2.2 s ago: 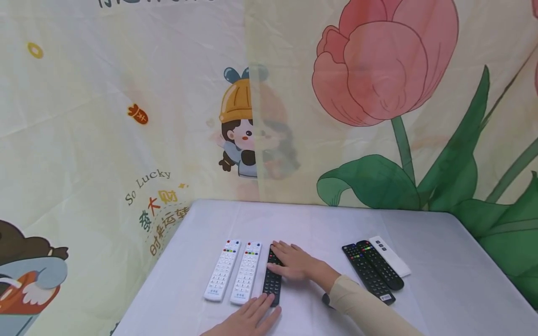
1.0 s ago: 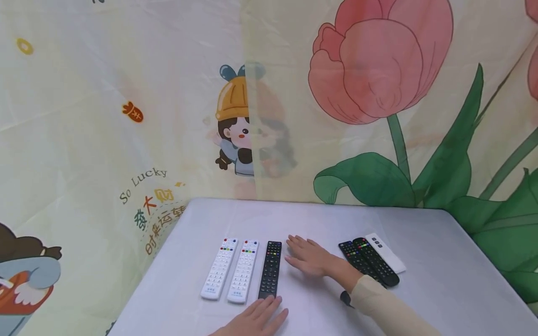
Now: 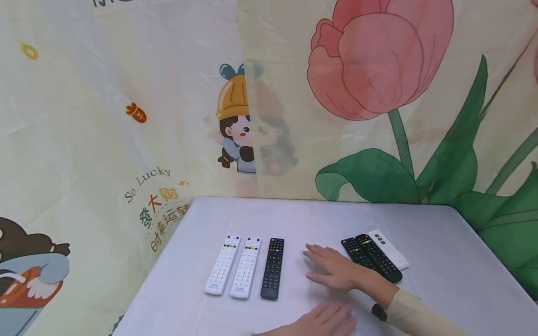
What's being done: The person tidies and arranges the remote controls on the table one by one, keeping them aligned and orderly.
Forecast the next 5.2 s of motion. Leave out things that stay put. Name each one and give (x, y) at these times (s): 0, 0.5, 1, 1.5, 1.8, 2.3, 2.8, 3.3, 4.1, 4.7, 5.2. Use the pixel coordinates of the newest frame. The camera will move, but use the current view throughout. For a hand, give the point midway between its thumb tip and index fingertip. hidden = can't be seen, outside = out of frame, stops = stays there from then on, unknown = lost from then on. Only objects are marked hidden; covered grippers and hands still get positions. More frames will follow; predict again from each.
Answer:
black remote with white label: (359, 257) (359, 257) (359, 257) (365, 278) (362, 278) (360, 278) (358, 277) (356, 276) (350, 274) (339, 274) (329, 274)
left hand: outside (370, 320) (388, 323) (391, 323) (389, 318) (389, 318) (386, 319) (384, 323) (372, 325) (351, 325) unknown
right hand: (303, 264) (321, 247) (337, 244) (337, 247) unknown

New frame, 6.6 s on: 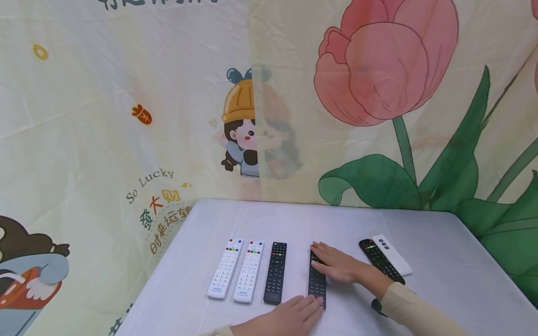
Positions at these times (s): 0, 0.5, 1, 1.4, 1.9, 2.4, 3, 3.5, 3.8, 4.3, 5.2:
black remote with white label: (317, 277) (311, 277) (308, 277) (306, 277) stops
right hand: (309, 255) (303, 256) (299, 257) (296, 257) unknown

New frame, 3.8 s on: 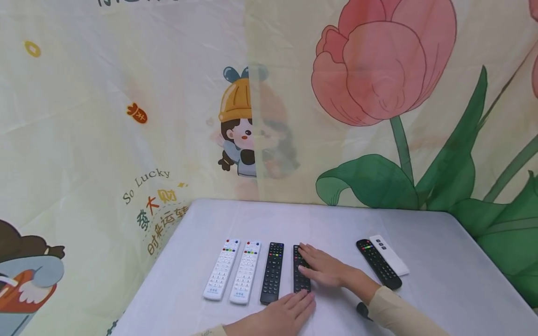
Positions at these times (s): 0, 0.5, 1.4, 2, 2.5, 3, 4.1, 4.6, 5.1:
left hand: (311, 326) (311, 324) (310, 324) (310, 326) (311, 325) (311, 324) outside outside (392, 326)

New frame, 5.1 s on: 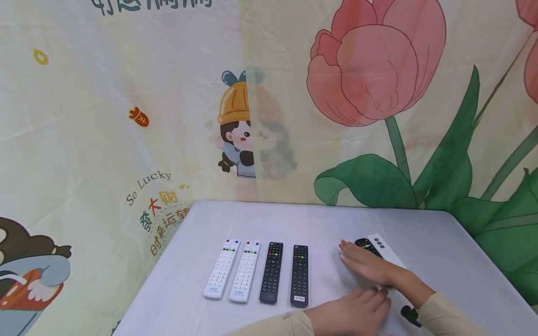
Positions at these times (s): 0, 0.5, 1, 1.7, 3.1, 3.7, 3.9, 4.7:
black rounded remote: (371, 250) (378, 266) (377, 266) (372, 265) (363, 268) (356, 268) (354, 268) (341, 269)
left hand: (389, 323) (406, 314) (405, 311) (403, 306) (388, 315) (375, 320) (371, 321) (357, 320)

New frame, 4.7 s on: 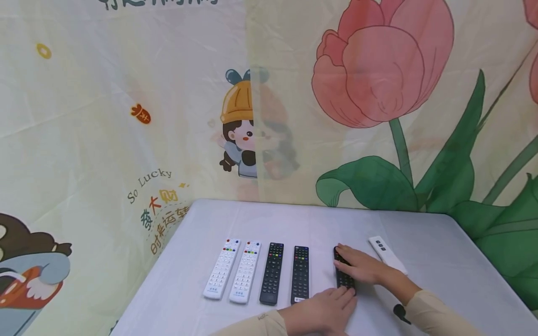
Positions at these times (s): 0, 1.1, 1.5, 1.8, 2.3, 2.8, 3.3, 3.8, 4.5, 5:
black rounded remote: (344, 271) (334, 271) (331, 272) stops
right hand: (334, 256) (325, 258) (322, 258) stops

